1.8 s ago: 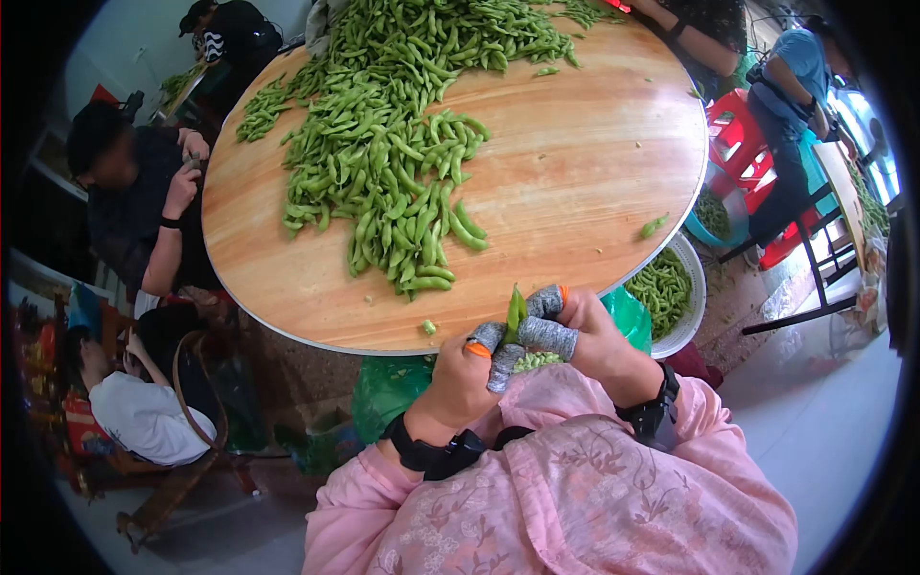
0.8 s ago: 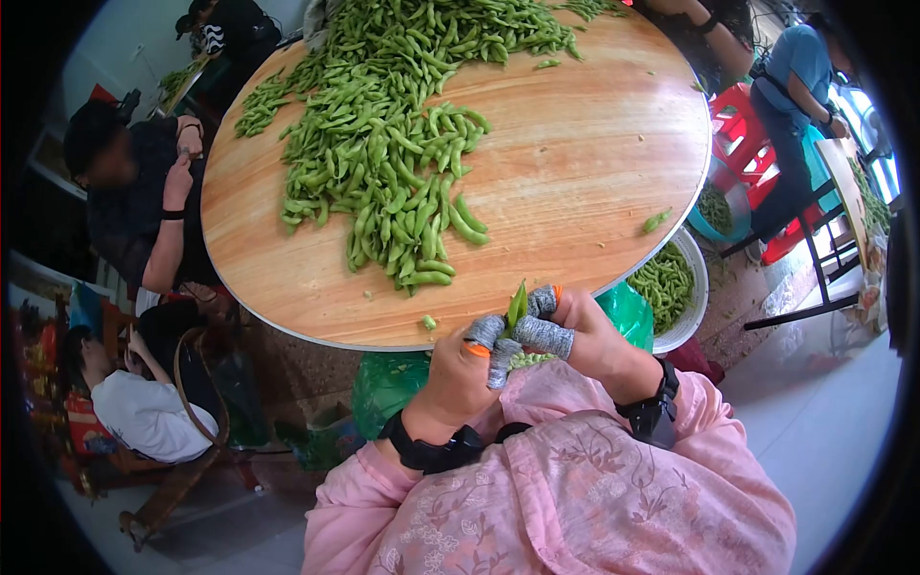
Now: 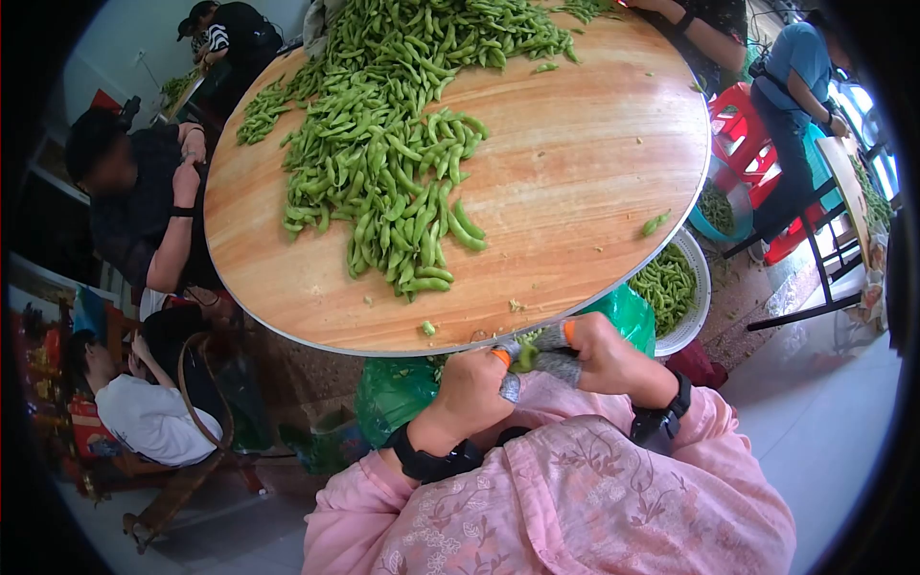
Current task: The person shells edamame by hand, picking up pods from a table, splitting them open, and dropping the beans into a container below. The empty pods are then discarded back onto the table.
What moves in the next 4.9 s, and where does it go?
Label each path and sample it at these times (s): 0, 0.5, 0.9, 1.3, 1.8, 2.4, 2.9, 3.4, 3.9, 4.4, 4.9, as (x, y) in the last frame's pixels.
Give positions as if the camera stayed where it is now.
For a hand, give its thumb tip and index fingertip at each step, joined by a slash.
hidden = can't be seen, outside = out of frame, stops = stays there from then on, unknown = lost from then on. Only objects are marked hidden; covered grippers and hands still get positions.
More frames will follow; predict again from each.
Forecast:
green edamame pod: (467, 220) (469, 237) (471, 251) (508, 292) (512, 305) (518, 311) (517, 307) (524, 317) (518, 357) (523, 369) hidden
left hand: (515, 376)/(514, 356) (491, 242)/(468, 232) (461, 277)/(458, 250) (489, 322)/(491, 291) (499, 335)/(504, 309) (515, 343)/(513, 338) (523, 335)/(523, 335) (501, 343)/(503, 332) (527, 370)/(525, 362) (523, 372)/(533, 368) (435, 330)/(441, 315)
right hand: (554, 366)/(544, 353) (673, 306)/(679, 298) (542, 297)/(533, 292) (535, 291)/(528, 316) (527, 306)/(524, 325) (530, 324)/(524, 331) (527, 319)/(529, 329) (537, 324)/(542, 331) (535, 367)/(526, 359) (535, 374)/(523, 362) (674, 292)/(668, 289)

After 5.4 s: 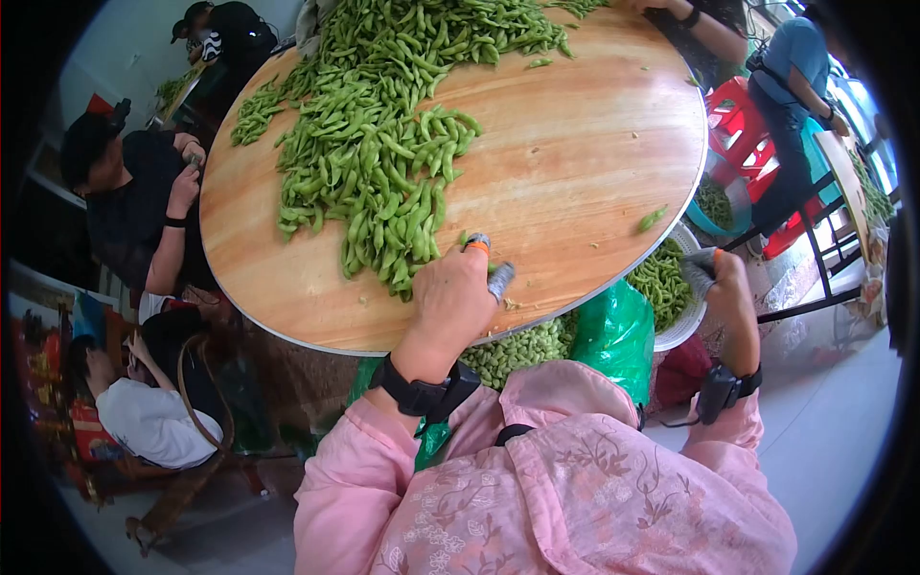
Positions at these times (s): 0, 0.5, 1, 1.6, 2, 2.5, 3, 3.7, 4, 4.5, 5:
curved green edamame pod: (466, 240) (506, 303) (519, 314) (514, 320) (508, 318) (509, 314) (516, 321) (526, 361) (512, 353) (517, 356) hidden
left hand: (506, 269)/(480, 253) (483, 314)/(489, 296) (500, 341)/(501, 317) (521, 349)/(509, 337) (516, 342)/(501, 325) (499, 335)/(502, 339) (486, 343)/(492, 334) (502, 354)/(516, 339) (496, 340)/(492, 300) (501, 349)/(505, 294) (451, 306)/(437, 274)
right hand: (689, 272)/(688, 269) (536, 304)/(520, 308) (543, 310)/(532, 333) (528, 328)/(524, 336) (523, 328)/(521, 334) (521, 329)/(525, 337) (528, 321)/(530, 328) (545, 346)/(546, 348) (664, 273)/(667, 264) (538, 350)/(531, 343) (707, 270)/(711, 259)

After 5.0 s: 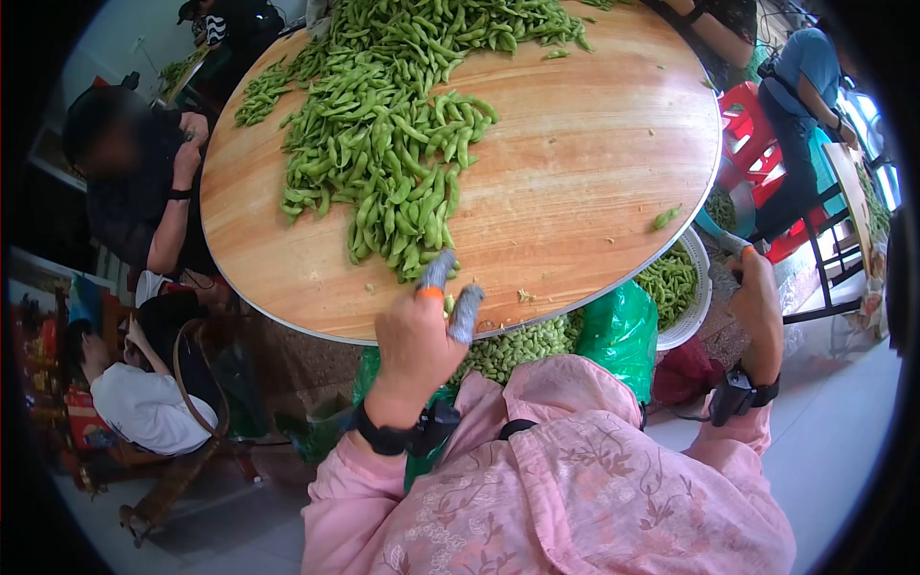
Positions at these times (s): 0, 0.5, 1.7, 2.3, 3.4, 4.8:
green edamame pod: hidden hidden (518, 313) (502, 293) (533, 299) (531, 302)
left hand: (466, 296)/(452, 262) (443, 287)/(443, 278) (517, 334)/(513, 308) (486, 294)/(496, 287) (512, 308)/(511, 302) (509, 305)/(507, 304)
right hand: (720, 271)/(724, 260) (577, 301)/(567, 286) (548, 291)/(538, 309) (556, 292)/(541, 286) (557, 296)/(539, 306) (547, 310)/(535, 321)

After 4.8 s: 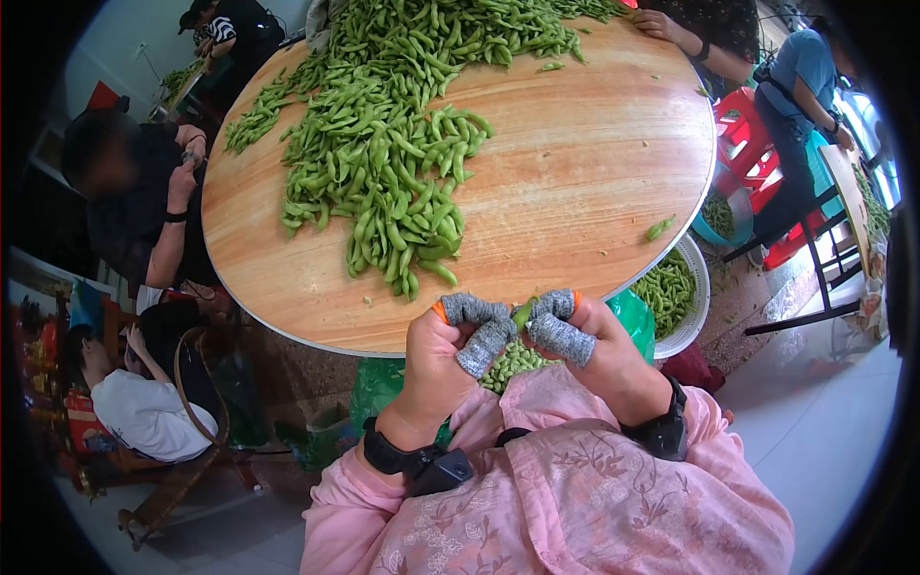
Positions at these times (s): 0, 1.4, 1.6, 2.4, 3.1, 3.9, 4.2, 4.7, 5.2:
green edamame pod: (522, 315) (512, 339) (507, 339) hidden hidden hidden hidden hidden hidden
green edamame pod: (438, 270) (438, 270) (438, 270) (456, 265) (470, 260) (527, 305) (524, 304) (510, 323) (513, 322)
left hand: (501, 318)/(499, 317) (500, 349)/(499, 363) (498, 353)/(502, 355) (455, 305)/(465, 284) (461, 275)/(454, 258) (511, 340)/(508, 322) (505, 343)/(500, 322) (494, 342)/(499, 332) (509, 350)/(514, 345)
right hand: (537, 323)/(527, 334) (520, 350)/(516, 353) (519, 349)/(515, 353) (630, 300)/(622, 282) (549, 317)/(536, 291) (547, 319)/(524, 325) (542, 315)/(525, 324) (533, 324)/(521, 332) (529, 337)/(533, 347)

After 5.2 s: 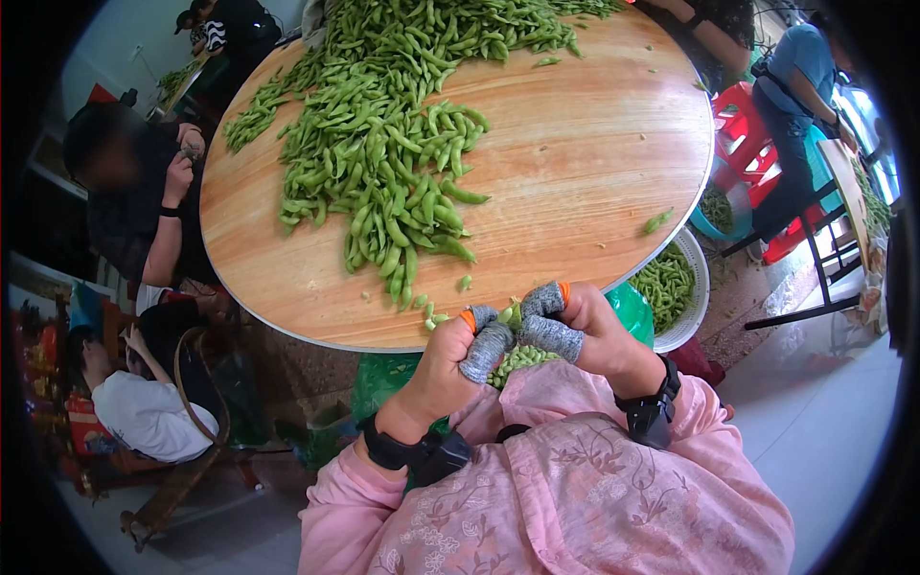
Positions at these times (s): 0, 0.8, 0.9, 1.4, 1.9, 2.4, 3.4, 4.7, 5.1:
green edamame pod: (510, 315) (508, 369) (527, 358) hidden hidden hidden hidden hidden hidden
green edamame pod: hidden hidden hidden hidden hidden (497, 290) (520, 301) (513, 315) (499, 313)
left hand: (508, 343)/(513, 338) (506, 366)/(516, 353) (502, 365)/(515, 352) (478, 344)/(478, 323) (421, 272)/(409, 249) (483, 322)/(479, 285) (493, 338)/(493, 322) (508, 327)/(506, 336) (500, 326)/(507, 323)
right hand: (527, 330)/(531, 339) (535, 370)/(518, 364) (560, 352)/(542, 346) (680, 266)/(676, 254) (491, 303)/(488, 294) (514, 298)/(501, 310) (532, 301)/(525, 318) (529, 337)/(528, 333) (521, 335)/(514, 332)

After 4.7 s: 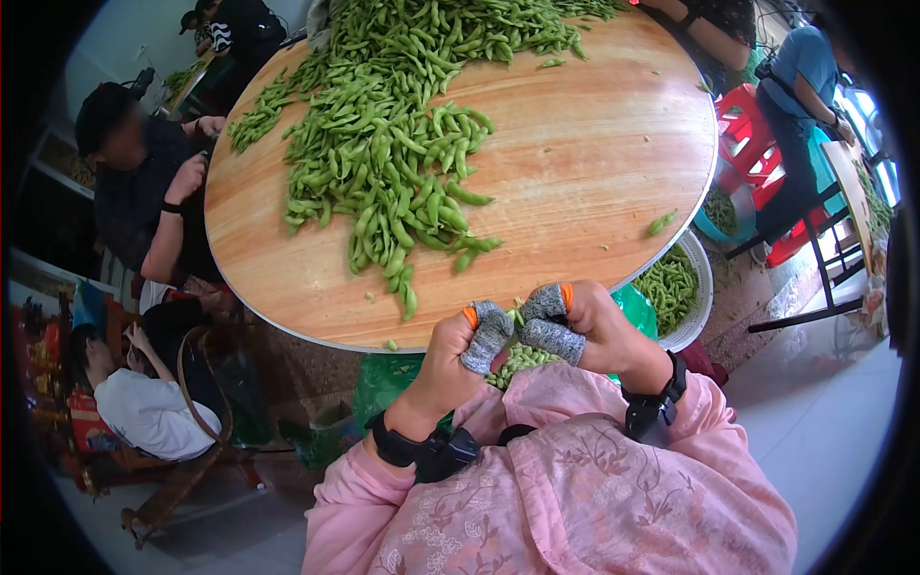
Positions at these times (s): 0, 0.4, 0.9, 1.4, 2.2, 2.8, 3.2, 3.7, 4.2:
green edamame pod: (516, 316) (503, 314) (638, 264) hidden hidden hidden hidden hidden hidden
green edamame pod: (408, 300) (408, 300) (408, 300) (404, 301) (502, 327) (498, 332) (501, 330) (491, 332) (499, 340)
left hand: (511, 327)/(509, 337) (503, 327)/(510, 324) (442, 347)/(446, 323) (419, 313)/(402, 302) (487, 349)/(485, 326) (488, 355)/(486, 316) (488, 360)/(475, 331) (482, 336)/(491, 336) (493, 349)/(494, 349)
right hand: (532, 337)/(532, 334) (524, 336)/(517, 332) (655, 260)/(648, 256) (720, 251)/(719, 247) (522, 318)/(519, 339) (519, 317)/(518, 337) (517, 324)/(513, 344) (511, 338)/(509, 344) (519, 342)/(509, 340)

